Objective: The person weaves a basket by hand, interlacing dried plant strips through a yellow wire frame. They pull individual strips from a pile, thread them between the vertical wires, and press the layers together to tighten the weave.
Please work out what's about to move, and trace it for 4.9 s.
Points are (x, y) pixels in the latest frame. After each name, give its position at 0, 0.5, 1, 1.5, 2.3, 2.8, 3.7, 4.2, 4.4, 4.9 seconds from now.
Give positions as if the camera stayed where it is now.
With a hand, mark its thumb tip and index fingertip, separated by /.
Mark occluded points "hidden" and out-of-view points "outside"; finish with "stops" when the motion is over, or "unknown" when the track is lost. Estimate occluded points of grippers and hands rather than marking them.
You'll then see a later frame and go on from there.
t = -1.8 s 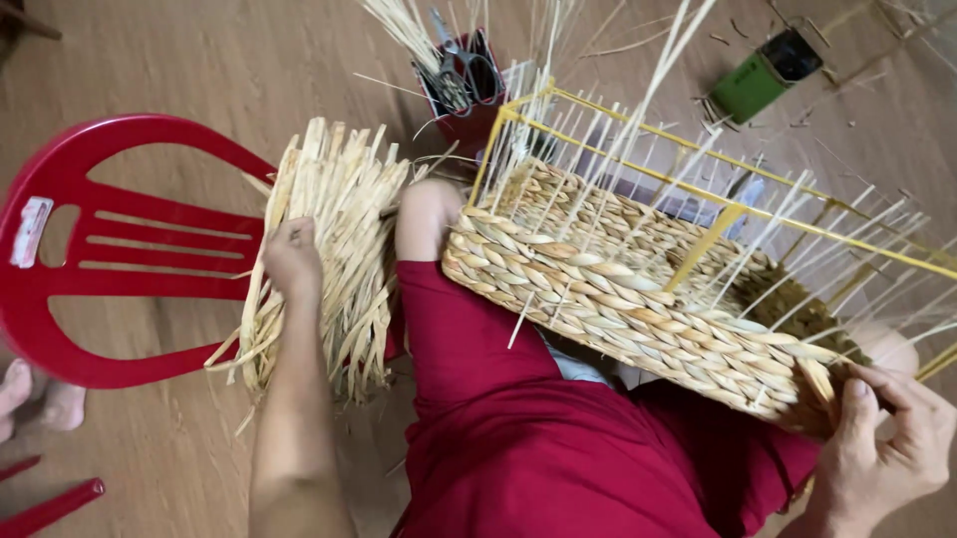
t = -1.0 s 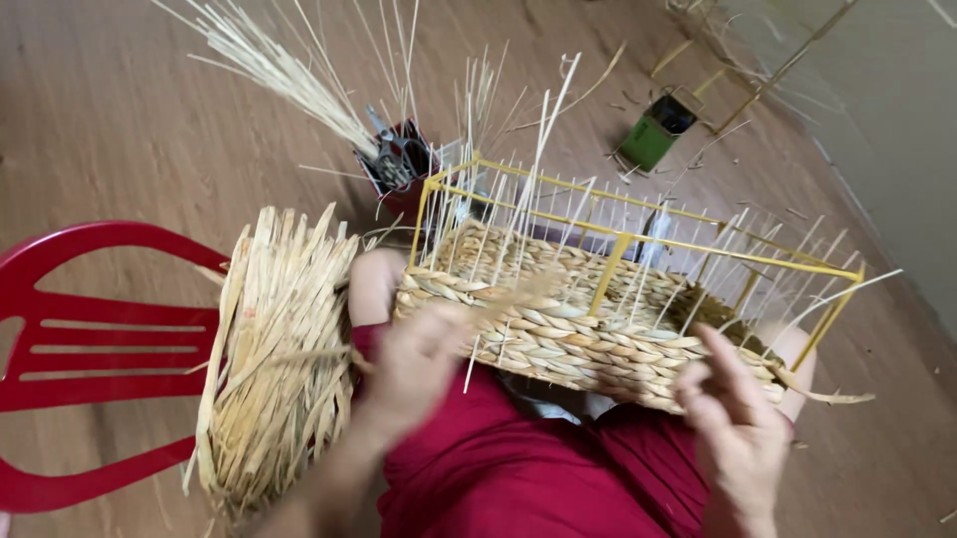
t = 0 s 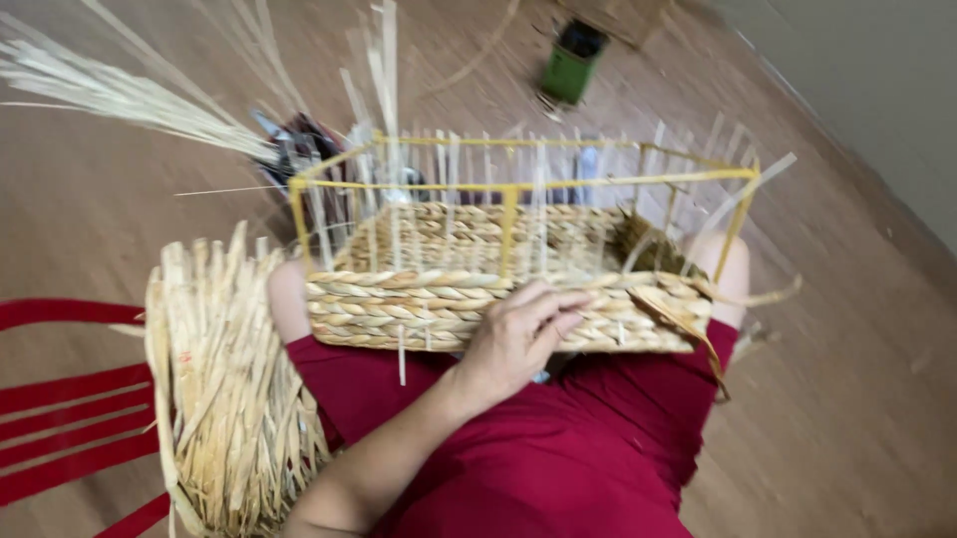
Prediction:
woven basket with yellow wire frame: (516, 266) (505, 262) (502, 259) (501, 260) (504, 265) (503, 265) (498, 264) (500, 264) (495, 267) (491, 269)
long dried plant strip: (795, 343) (830, 349) (826, 339) (821, 308) (855, 323) (695, 306) (746, 300) (918, 327) (880, 261) (756, 144)
shorter dried plant strip: (697, 332) (696, 339) (698, 341) (656, 314) (822, 261) (823, 295) (746, 360) (733, 343) (728, 337) (716, 322)
left hand: (579, 319)/(587, 297) (647, 292)/(645, 262) (640, 301)/(642, 291) (658, 283)/(646, 271) (670, 283)/(656, 282) (663, 278)/(660, 279) (650, 282)/(642, 276) (710, 292)/(693, 286) (698, 294)/(675, 289) (706, 276)/(687, 284)
right hand: (889, 336)/(894, 331) (699, 296)/(700, 278) (687, 289)/(686, 267) (671, 291)/(688, 280) (714, 295)/(713, 286) (748, 278)/(745, 269) (753, 312)/(774, 280) (746, 298)/(758, 286) (742, 290)/(745, 283) (714, 269)/(692, 236)

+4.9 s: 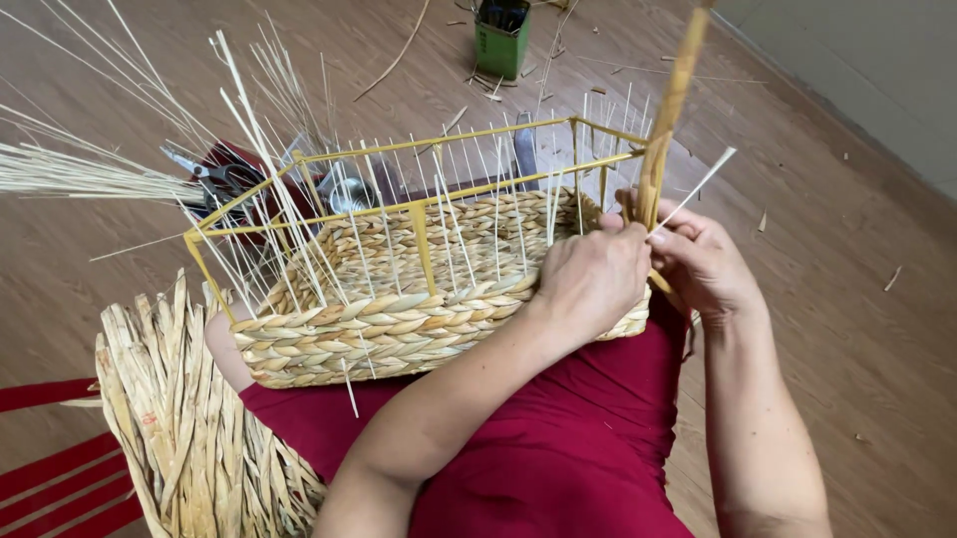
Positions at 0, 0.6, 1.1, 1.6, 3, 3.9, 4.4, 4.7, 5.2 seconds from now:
woven basket with yellow wire frame: (434, 272) (432, 275) (442, 270) (442, 270) (438, 268) (582, 342) (503, 351) (433, 431) (436, 424)
long dried plant strip: (673, 97) (533, 32) (642, 168) (730, 193) hidden outside outside outside outside
shorter dried plant strip: (665, 287) (661, 297) (671, 295) (681, 305) hidden (532, 393) (443, 456) (439, 481) (453, 513)
left hand: (646, 243)/(630, 253) (628, 247)/(633, 243) (632, 252)/(640, 242) (615, 248)/(610, 239) (655, 237)/(650, 216) (390, 412)/(374, 419) (325, 479)/(289, 441) (309, 465)/(283, 463) (291, 462)/(288, 452)
right hand: (654, 234)/(630, 202) (667, 227)/(655, 221) (709, 207)/(694, 205) (778, 221)/(775, 224) (653, 242)/(646, 221) (823, 402)/(771, 303) (669, 360)/(662, 310) (639, 516)/(610, 500) (343, 435)/(311, 405)

